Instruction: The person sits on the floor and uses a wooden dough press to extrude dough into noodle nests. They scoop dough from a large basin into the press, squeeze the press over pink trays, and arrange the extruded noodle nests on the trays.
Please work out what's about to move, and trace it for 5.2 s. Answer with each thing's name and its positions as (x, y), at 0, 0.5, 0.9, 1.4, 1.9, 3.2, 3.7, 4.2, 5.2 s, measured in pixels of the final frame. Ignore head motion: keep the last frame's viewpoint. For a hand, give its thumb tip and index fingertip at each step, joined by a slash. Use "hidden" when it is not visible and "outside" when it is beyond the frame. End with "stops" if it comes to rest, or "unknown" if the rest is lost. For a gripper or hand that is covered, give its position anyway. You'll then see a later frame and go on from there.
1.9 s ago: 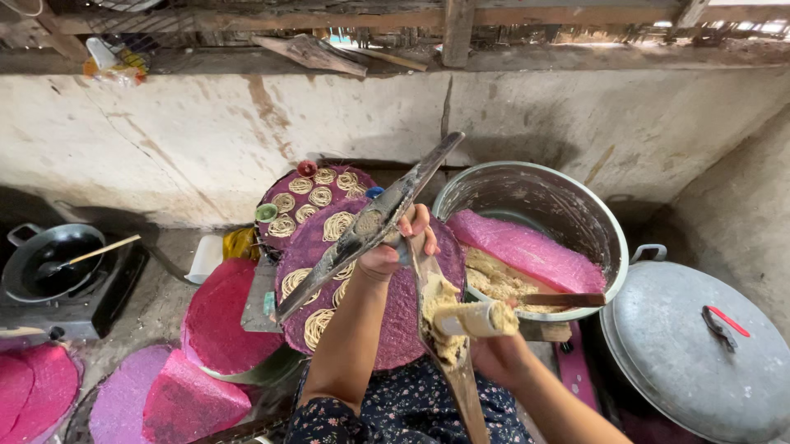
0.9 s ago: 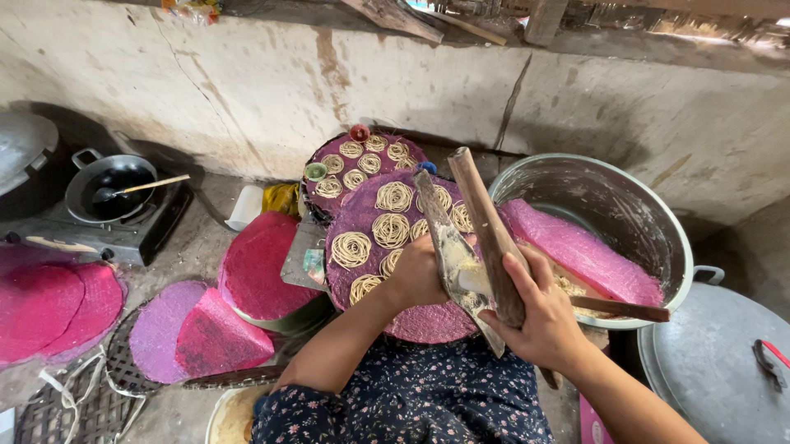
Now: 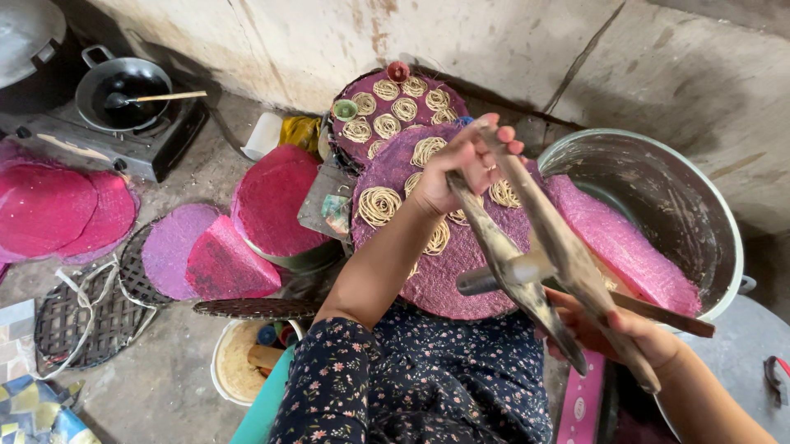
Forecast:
wooden dough press barrel half: (509, 265) (505, 261) (496, 263) (484, 275) (476, 276) (498, 240) (492, 240) (490, 243) (525, 233)
wooden dough press plunger half: (571, 257) (555, 262) (551, 269) (538, 290) (527, 292) (530, 233) (527, 244) (517, 250) (551, 234)
left hand: (468, 142)/(492, 124) (414, 124)/(444, 144) (400, 124)/(431, 147) (391, 137)/(424, 167) (485, 259)/(499, 267) (422, 97)/(470, 86) (410, 96)/(461, 81) (396, 102)/(447, 89) (485, 223)/(476, 218)
right hand: (620, 320)/(537, 297) (591, 319)/(565, 301) (597, 348)/(561, 307) (579, 369)/(552, 326) (562, 371)/(538, 329) (552, 277)/(533, 285) (555, 303)/(548, 296) (540, 308)/(540, 296) (571, 299)/(564, 277)

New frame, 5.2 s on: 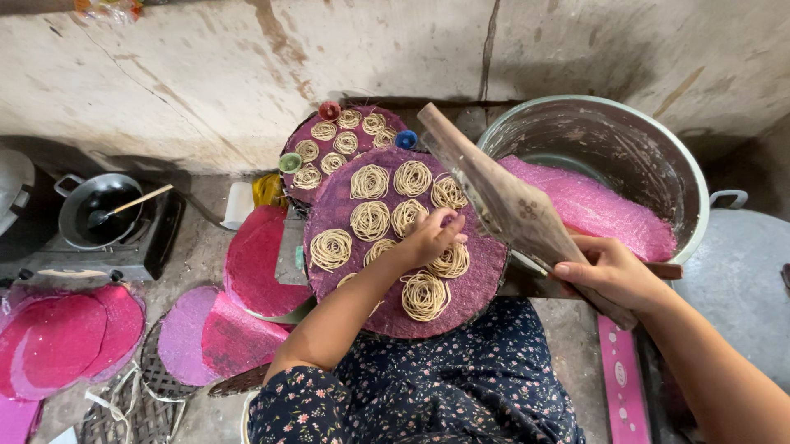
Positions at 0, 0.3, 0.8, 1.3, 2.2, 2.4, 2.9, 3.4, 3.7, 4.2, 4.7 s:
wooden dough press barrel half: (496, 220) (481, 215) (488, 208) (492, 221) (508, 228) (506, 226) (531, 180) (397, 259) (334, 342) (340, 337) (346, 337)
wooden dough press plunger half: (521, 212) (514, 211) (508, 197) (510, 211) (519, 216) (519, 213) (557, 181) (402, 241) (311, 319) (311, 321) (322, 318)
left hand: (457, 222)/(452, 218) (376, 120)/(436, 108) (378, 117)/(413, 90) (365, 114)/(405, 88) (464, 165)/(493, 178) (480, 210)/(486, 219) (489, 205)/(481, 182) (419, 249)/(413, 225) (329, 283)/(330, 270) (331, 282)/(333, 274) (349, 291)/(351, 286)
right hand: (560, 271)/(550, 250) (566, 264)/(536, 267) (545, 223)/(538, 239) (548, 242)/(547, 236) (562, 252)/(561, 261) (563, 250)/(564, 261) (598, 229)/(581, 231) (477, 271)/(463, 266) (465, 276)/(469, 273) (465, 277)/(463, 272) (466, 281)/(470, 277)

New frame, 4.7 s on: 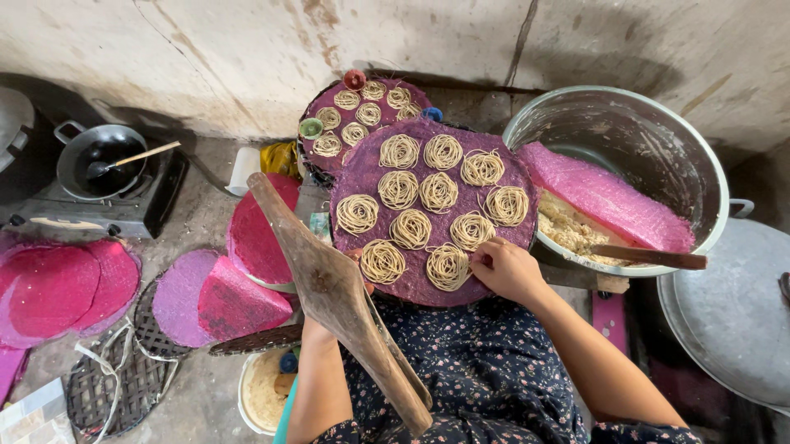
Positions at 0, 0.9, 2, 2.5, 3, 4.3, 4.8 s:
wooden dough press barrel half: (352, 308) (518, 254) (424, 188) (421, 193) (427, 193) (422, 189) (516, 213)
wooden dough press plunger half: (330, 287) (499, 240) (519, 212) (514, 222) (511, 220) (509, 227) (532, 257)
wooden spatula: (644, 255) (644, 255) (562, 235) (541, 229) (550, 242) (561, 247) (657, 206)
left hand: (358, 264)/(360, 259) (511, 247)/(496, 240) (463, 177)/(470, 160) (462, 179)/(468, 161) (464, 179)/(469, 159) (458, 188)/(459, 163) (520, 237)/(517, 202)
right hand: (474, 265)/(478, 261) (512, 258)/(512, 232) (588, 260)/(592, 264) (556, 225)/(554, 232) (568, 251)/(569, 257) (563, 254)/(569, 252) (708, 239)/(711, 228)

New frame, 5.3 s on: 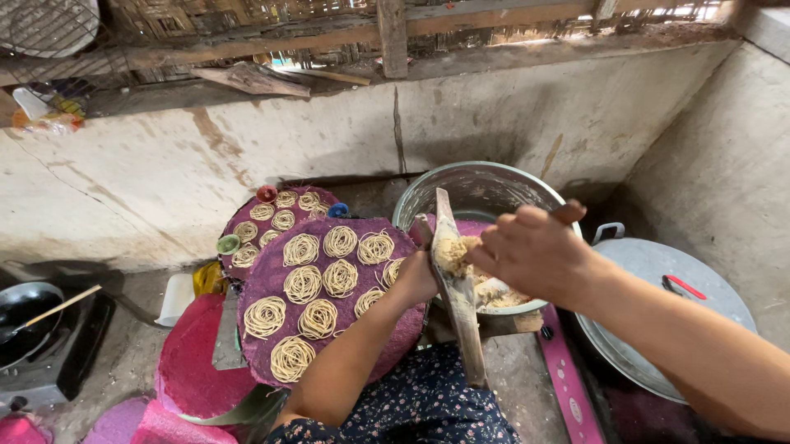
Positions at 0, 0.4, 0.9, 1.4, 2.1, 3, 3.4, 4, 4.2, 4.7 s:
wooden dough press barrel half: (453, 269) (445, 250) (453, 261) (445, 258) (431, 252) (437, 244) (440, 250) (362, 239) (346, 236) (370, 225)
wooden dough press plunger half: (475, 302) (469, 290) (461, 311) (466, 301) (465, 293) (469, 291) (478, 300) (437, 300) (423, 281) (439, 239)
wooden spatula: (518, 234) (571, 206) (505, 233) (545, 220) (569, 208) (509, 271) (508, 270) (486, 263) (497, 278) (503, 276)
left hand: (454, 274)/(451, 270) (452, 263)/(442, 250) (456, 271)/(441, 261) (446, 266)/(438, 258) (441, 248)/(438, 237) (443, 242)/(436, 239) (444, 242)/(443, 234) (383, 251)/(392, 234) (369, 247)/(376, 231) (407, 234)/(399, 214)
right hand: (504, 257)/(491, 249) (578, 209)/(585, 194) (493, 249)/(495, 237) (559, 229)/(562, 208) (576, 218)/(581, 207) (530, 283)/(537, 267) (525, 279)/(533, 268) (500, 275)/(506, 269) (513, 286)/(518, 283) (535, 298)/(539, 296)

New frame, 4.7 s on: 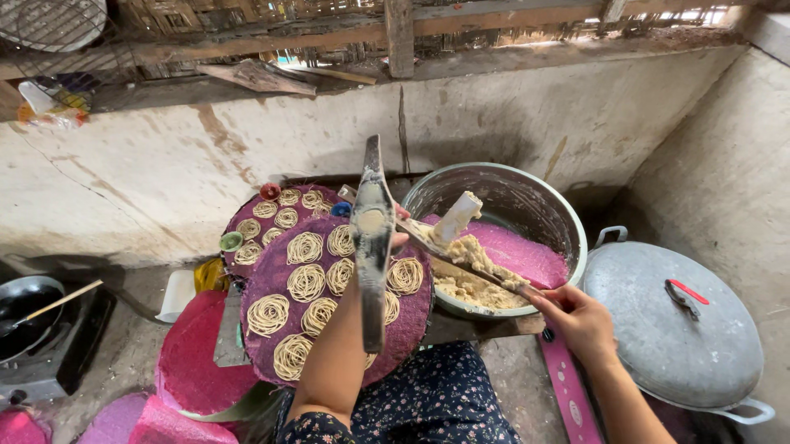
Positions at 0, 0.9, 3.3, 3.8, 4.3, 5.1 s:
wooden dough press barrel half: (373, 224) (288, 241) hidden hidden (580, 224) (599, 295)
wooden dough press plunger half: (442, 241) (388, 228) hidden hidden hidden (639, 295)
wooden spatula: (506, 279) hidden hidden hidden (519, 290) (519, 290)
round red mesh mat: (197, 358) (197, 358) (249, 351) (232, 356) (138, 273) (362, 282)
left hand: (410, 235)/(403, 215) (342, 238)/(324, 203) (282, 379)/(272, 390) (219, 415)/(212, 415) (212, 298)/(211, 262) (446, 322)/(454, 300)
right hand: (538, 301)/(542, 299) (505, 277)/(513, 257) unknown

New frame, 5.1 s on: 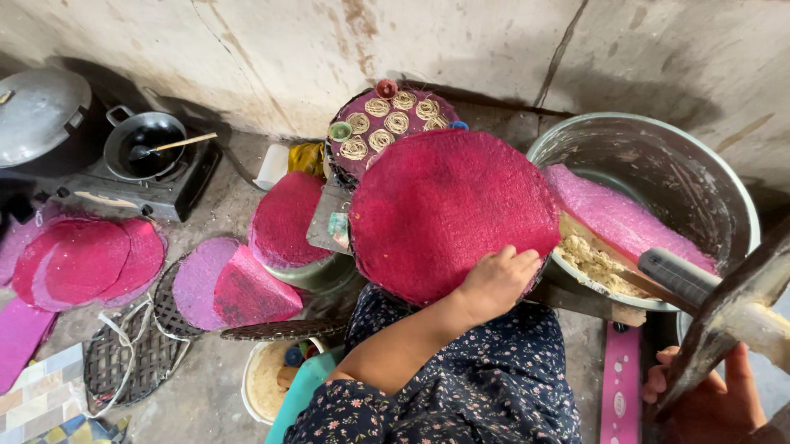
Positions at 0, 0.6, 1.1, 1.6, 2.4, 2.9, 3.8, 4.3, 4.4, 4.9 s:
wooden dough press barrel half: (716, 314) (630, 296) (621, 300) (610, 296) (600, 296) (498, 328) (510, 269) (496, 263) (475, 250) (487, 284)
wooden dough press plunger half: (772, 333) (722, 358) (719, 330) (704, 306) (688, 314) (582, 312) (556, 260) (552, 270) (534, 262) (543, 299)
round red mesh mat: (452, 212) (456, 223) (460, 225) (463, 223) (463, 230) (448, 226) stops
left hand: (524, 280)/(541, 262) (356, 209)/(337, 189) (358, 213)/(339, 186) (356, 196)/(342, 173) (367, 206)/(350, 183) (433, 201)/(520, 135) (413, 146)/(442, 154) (391, 144)/(422, 157) (374, 131)/(403, 147) (427, 171)/(484, 193)
right hand: (741, 353)/(664, 363) (656, 345)/(599, 363) (649, 343)/(595, 363) (664, 436)/(623, 328) (657, 432)/(619, 331) (618, 419)/(525, 368) (611, 323)/(588, 307) (609, 350)/(584, 315) (585, 340)/(567, 304) (594, 390)/(570, 345)

